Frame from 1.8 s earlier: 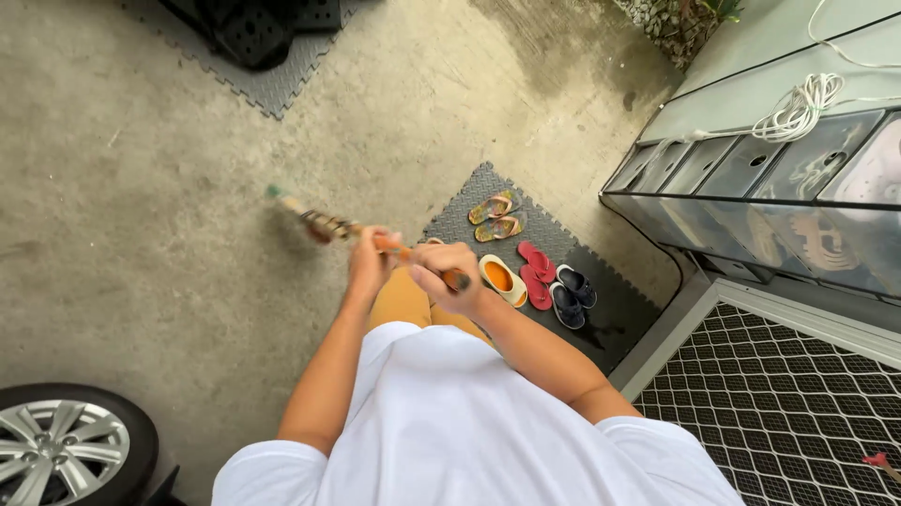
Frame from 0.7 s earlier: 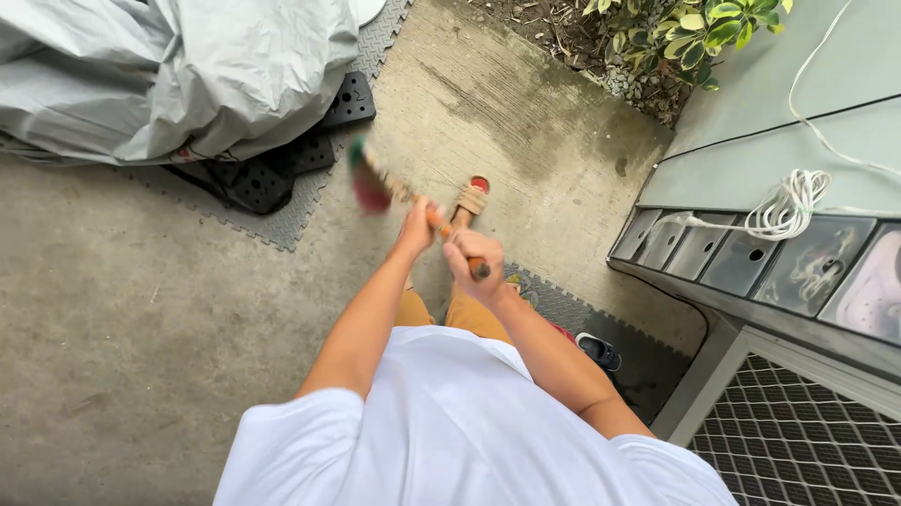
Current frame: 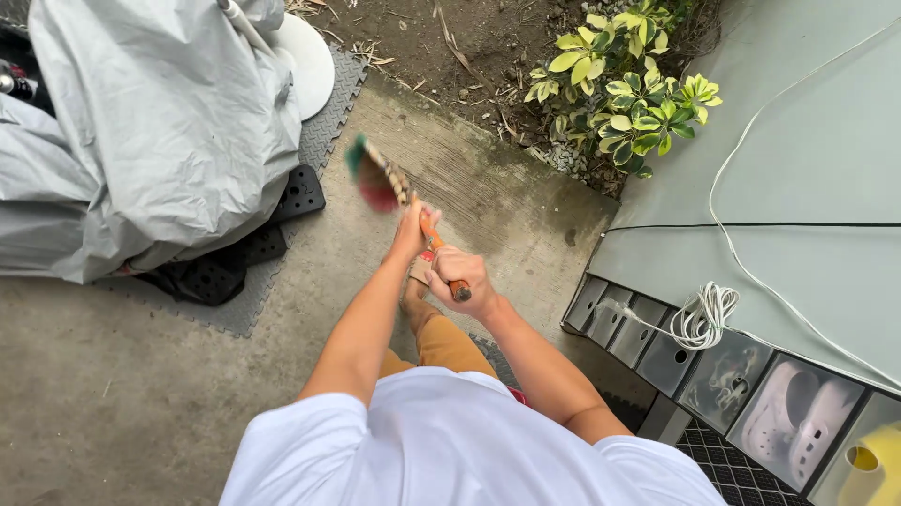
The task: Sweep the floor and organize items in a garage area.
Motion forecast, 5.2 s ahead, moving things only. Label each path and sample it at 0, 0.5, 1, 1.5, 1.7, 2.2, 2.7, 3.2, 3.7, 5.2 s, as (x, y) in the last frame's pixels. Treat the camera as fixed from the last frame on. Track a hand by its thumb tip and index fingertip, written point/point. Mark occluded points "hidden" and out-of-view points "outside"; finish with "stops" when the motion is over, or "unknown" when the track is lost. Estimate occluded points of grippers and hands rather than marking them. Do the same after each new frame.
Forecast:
broom with orange handle and red-green bristles: (408, 201) (412, 175) (404, 137) (454, 211) (405, 339) (422, 200) (384, 356) (470, 241) (513, 243) (729, 212)
left hand: (440, 218)/(428, 215) (439, 189)/(425, 187) (428, 184)/(415, 179) (433, 260)/(427, 243) (384, 359)/(386, 346) (413, 200)/(413, 208) (369, 365)/(369, 349) (447, 254)/(450, 248) (456, 267)/(469, 258) (668, 227)/(661, 223)
right hand: (429, 273)/(451, 282) (438, 218)/(464, 233) (410, 198)/(426, 218) (305, 270)/(330, 305) (306, 318)/(316, 359) (368, 240)/(365, 259) (306, 395)/(295, 429) (435, 266)/(426, 286) (505, 248)/(488, 276) (759, 213)/(752, 236)

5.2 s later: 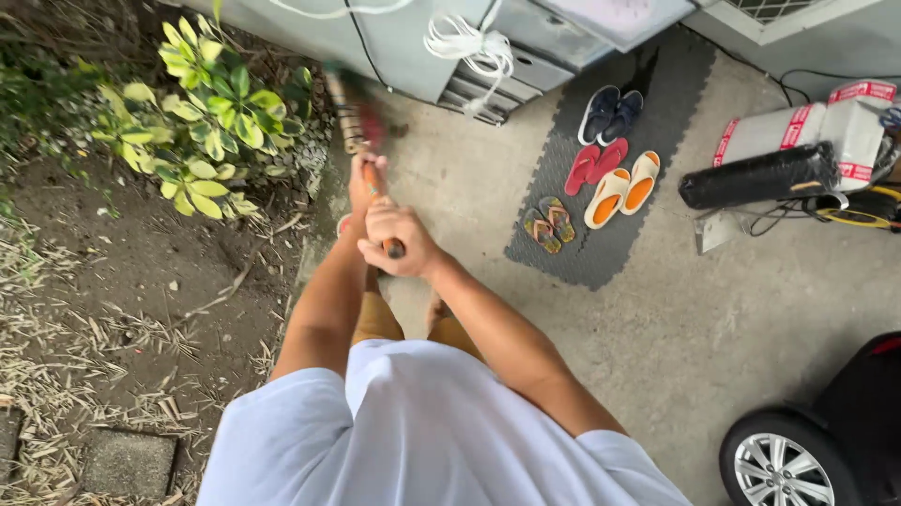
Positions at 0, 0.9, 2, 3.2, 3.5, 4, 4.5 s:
broom with orange handle and red-green bristles: (363, 157) (410, 179) (577, 251) (534, 413) (426, 466) (529, 473) (277, 498)
left hand: (387, 161)/(385, 161) (428, 214)/(421, 205) (536, 274)/(536, 271) (483, 391)/(489, 384) (382, 431)/(387, 417) (485, 431)/(493, 430) (253, 444)/(263, 435)
right hand: (367, 245)/(396, 247) (426, 282)/(446, 299) (568, 291)/(562, 313) (532, 446)/(521, 451) (470, 468)/(458, 480) (513, 495)/(499, 492) outside

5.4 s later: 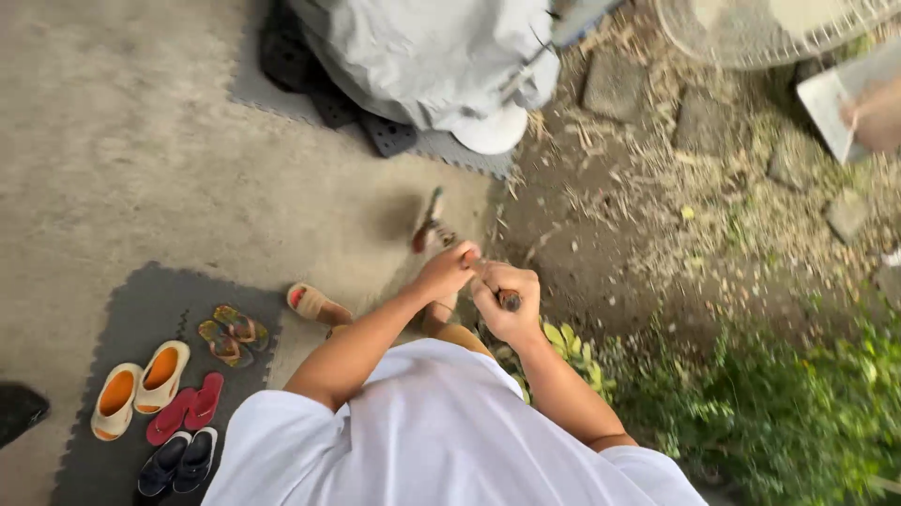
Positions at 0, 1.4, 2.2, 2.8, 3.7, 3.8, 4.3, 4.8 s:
broom with orange handle and red-green bristles: (453, 246) outside outside outside outside outside hidden hidden
left hand: (476, 264)/(473, 256) (153, 441)/(162, 453) outside outside outside outside outside outside
right hand: (480, 277)/(498, 293) outside outside outside outside outside outside outside

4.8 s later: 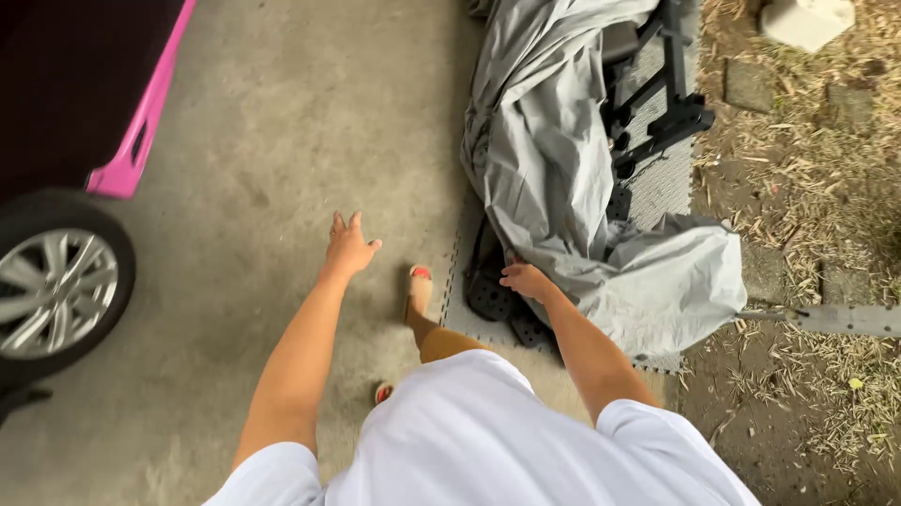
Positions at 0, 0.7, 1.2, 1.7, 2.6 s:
left hand: (380, 239)/(354, 208) (391, 14)/outside outside outside outside
right hand: (500, 276)/(502, 266) (473, 8)/(473, 10) outside outside outside

